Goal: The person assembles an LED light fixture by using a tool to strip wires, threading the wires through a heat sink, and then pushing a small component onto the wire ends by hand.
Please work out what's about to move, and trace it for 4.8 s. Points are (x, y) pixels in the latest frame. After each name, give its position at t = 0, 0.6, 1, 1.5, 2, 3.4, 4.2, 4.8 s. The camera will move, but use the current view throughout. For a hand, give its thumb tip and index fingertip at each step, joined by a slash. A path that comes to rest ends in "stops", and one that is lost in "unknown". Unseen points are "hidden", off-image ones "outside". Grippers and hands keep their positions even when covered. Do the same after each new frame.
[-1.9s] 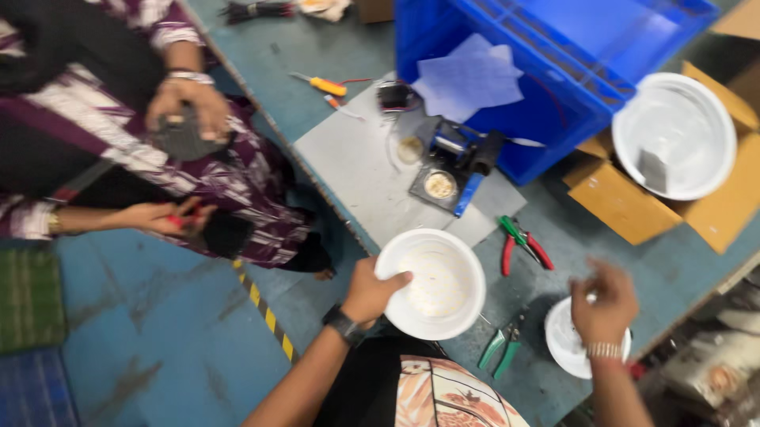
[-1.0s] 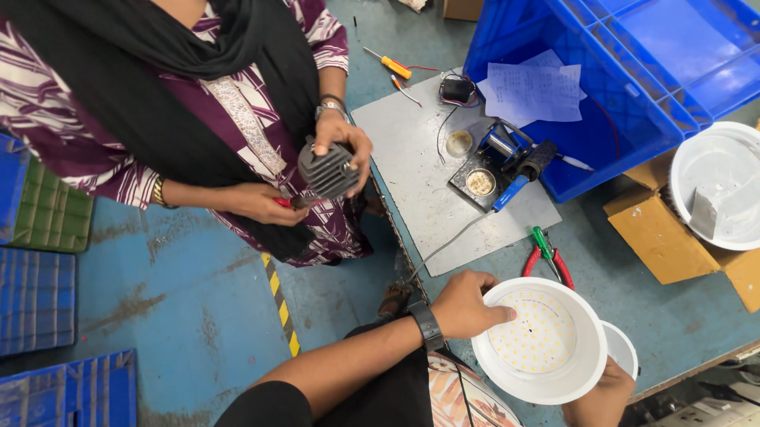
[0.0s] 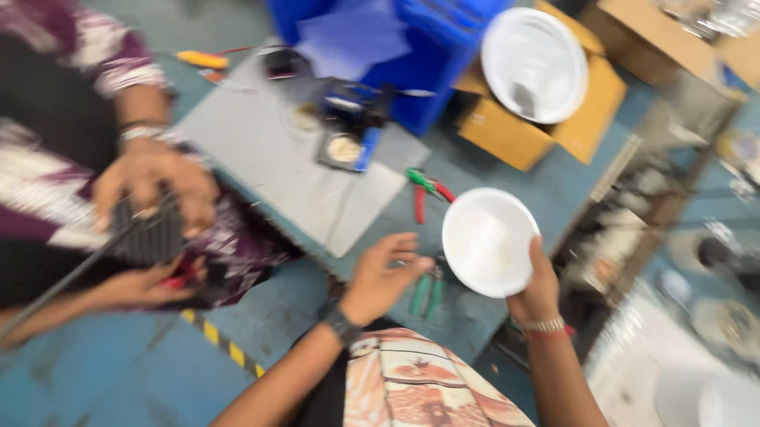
white round LED light housing: (490, 242) (553, 209) stops
grey finned heat sink fixture with cable: (148, 228) (148, 228) (148, 228) (180, 252) (191, 296) (321, 255) (357, 250) (380, 309)
left hand: (424, 266)/(413, 239) (356, 275)/(347, 269) (176, 249)/(247, 238) (206, 215)/(262, 210) (256, 267)/(297, 246) (369, 324)/(319, 213) (380, 321)/(314, 225) (416, 332)/(376, 264)
right hand: (538, 239)/(510, 226) (582, 212)/(559, 208) (566, 235)/(596, 226) (454, 254)/(457, 243) (396, 282)/(393, 272) (395, 288)/(391, 281) (397, 281)/(390, 271) (417, 288)/(402, 285)

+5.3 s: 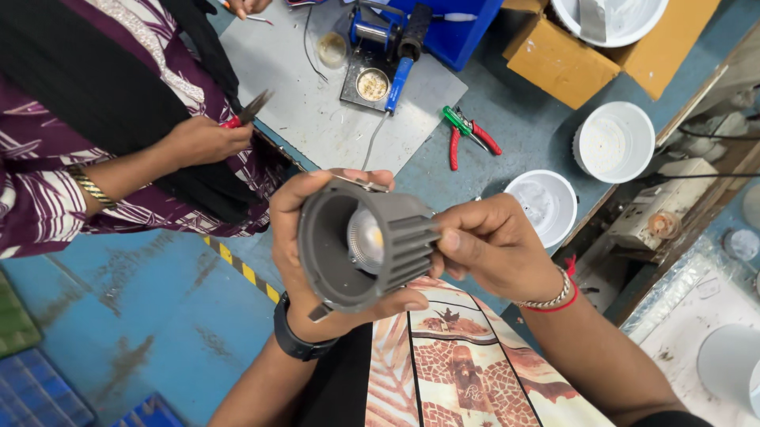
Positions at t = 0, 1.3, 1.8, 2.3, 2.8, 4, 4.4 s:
grey finned heat sink fixture with cable: (366, 244) (370, 221) (380, 220) (383, 218) (392, 220) (383, 225) (383, 226)
left hand: (417, 304)/(328, 189) (370, 280)/(355, 162) (392, 279)/(357, 161) (395, 285)/(358, 157) (400, 280)/(369, 159) (366, 284)/(389, 184) (366, 294)/(378, 176)
right hand: (450, 237)/(425, 243) (428, 257)/(429, 234) (425, 259)/(436, 236) (431, 255)/(442, 240) (434, 259)/(442, 242) (434, 268)/(453, 254) (435, 275)/(451, 256)

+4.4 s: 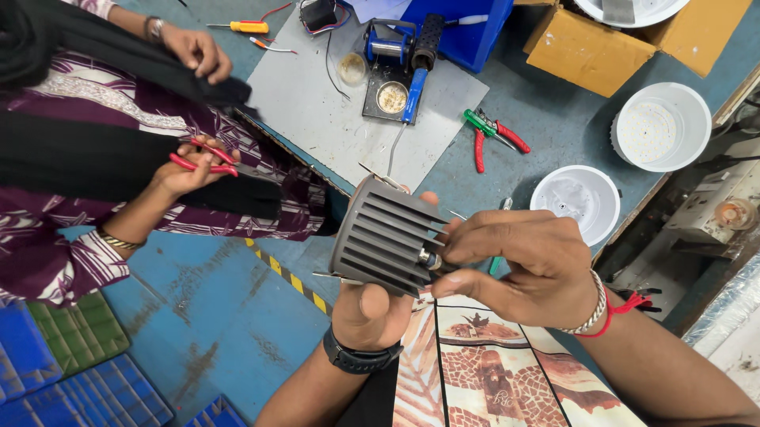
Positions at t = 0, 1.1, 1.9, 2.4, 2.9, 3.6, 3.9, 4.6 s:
grey finned heat sink fixture with cable: (387, 236) (385, 233) (389, 231) (390, 228) (390, 227) (394, 252) stops
left hand: (368, 301)/(386, 188) (339, 280)/(392, 189) (343, 275)/(393, 188) (344, 269)/(396, 189) (344, 267)/(397, 187) (407, 346)/(362, 188) (400, 349)/(359, 189) (415, 343)/(362, 188)
right hand: (441, 281)/(455, 261) (459, 281)/(464, 263) (469, 278)/(470, 260) (457, 272)/(456, 262) (462, 271)/(467, 254) (457, 276)/(473, 264) (473, 278)/(478, 271) (465, 272)/(475, 249)

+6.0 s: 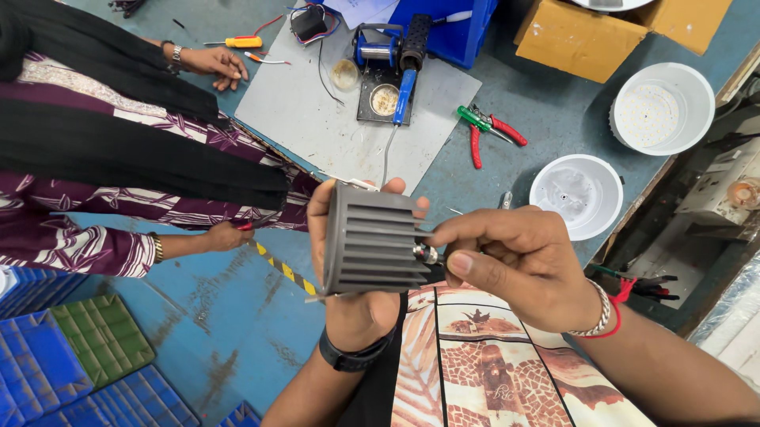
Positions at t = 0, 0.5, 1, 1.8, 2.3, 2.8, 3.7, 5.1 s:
grey finned heat sink fixture with cable: (374, 241) (417, 257) (441, 306) (448, 314) (449, 314) (453, 321) (452, 315) (451, 302)
left hand: (382, 313)/(344, 183) (386, 270)/(389, 213) (447, 300)/(450, 277) (465, 294)/(476, 291) (471, 298)/(474, 291) (474, 305)/(473, 295) (466, 303)/(473, 294) (470, 334)/(467, 257)
right hand: (459, 261)/(435, 245) (463, 280)/(443, 272) (475, 289)/(464, 288) (500, 291)/(501, 281) (509, 303)/(500, 283) (507, 309)/(499, 289) (507, 299)/(499, 289) (497, 293)/(488, 293)

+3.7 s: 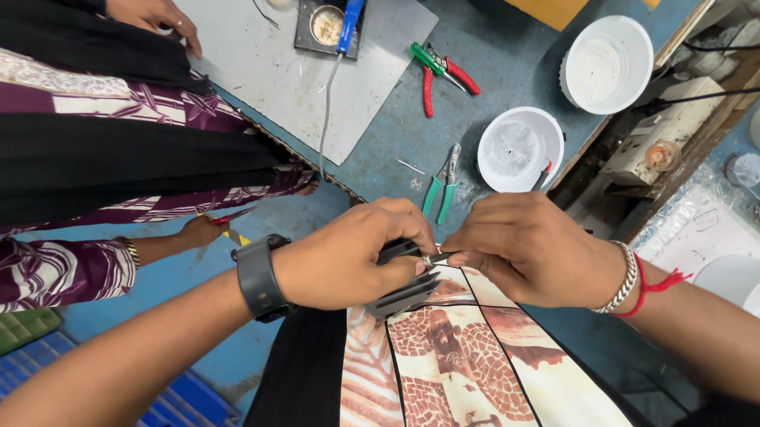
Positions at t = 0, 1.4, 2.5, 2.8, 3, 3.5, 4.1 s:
grey finned heat sink fixture with cable: (400, 281) (399, 265) (406, 266) (413, 266) (415, 271) (422, 279) (420, 282)
left hand: (416, 268)/(423, 257) (419, 301)/(418, 217) (422, 293)/(423, 210) (424, 298)/(428, 214) (425, 302)/(433, 225) (430, 310)/(438, 241) (431, 311)/(430, 247)
right hand: (459, 262)/(451, 252) (448, 254)/(438, 254) (445, 258)/(441, 246) (446, 265)/(450, 261) (449, 270)/(458, 267) (461, 274)/(465, 271) (461, 277)/(466, 277)

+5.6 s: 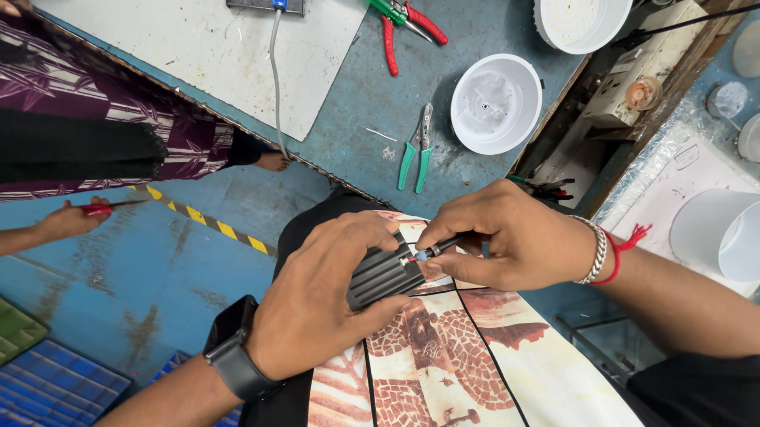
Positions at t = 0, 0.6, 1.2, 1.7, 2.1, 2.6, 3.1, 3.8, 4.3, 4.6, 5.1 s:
grey finned heat sink fixture with cable: (382, 273) (378, 264) (363, 258) (352, 264) (339, 263) (331, 273) (316, 290) (304, 312) (305, 308) (306, 297) (296, 248)
red-handled wire cutters: (407, 31) (407, 31) (407, 31) (407, 31) (396, 29) (411, 35) (429, 112) (383, 276) (385, 271) (389, 257) (387, 112)
green-handled screwdriver: (394, 14) (394, 14) (394, 14) (394, 14) (394, 14) outside (361, 14) stops
left hand: (406, 307)/(386, 240) (403, 296)/(395, 229) (386, 211)/(392, 220) (367, 211)/(374, 222) (335, 209)/(368, 181) (324, 215)/(360, 204) (298, 235)/(326, 248) (283, 255)/(317, 252) (279, 244)/(314, 247) (285, 236)/(318, 227) (309, 303)/(285, 184)
right hand: (442, 266)/(425, 252) (434, 258)/(420, 244) (409, 225)/(392, 205) (442, 140)/(446, 108) (386, 71)/outside (396, 35)/(398, 14) (441, 112)/(378, 86) (328, 330)/(307, 258) (330, 326)/(308, 261) (336, 312)/(319, 245) (369, 129)/(370, 65)

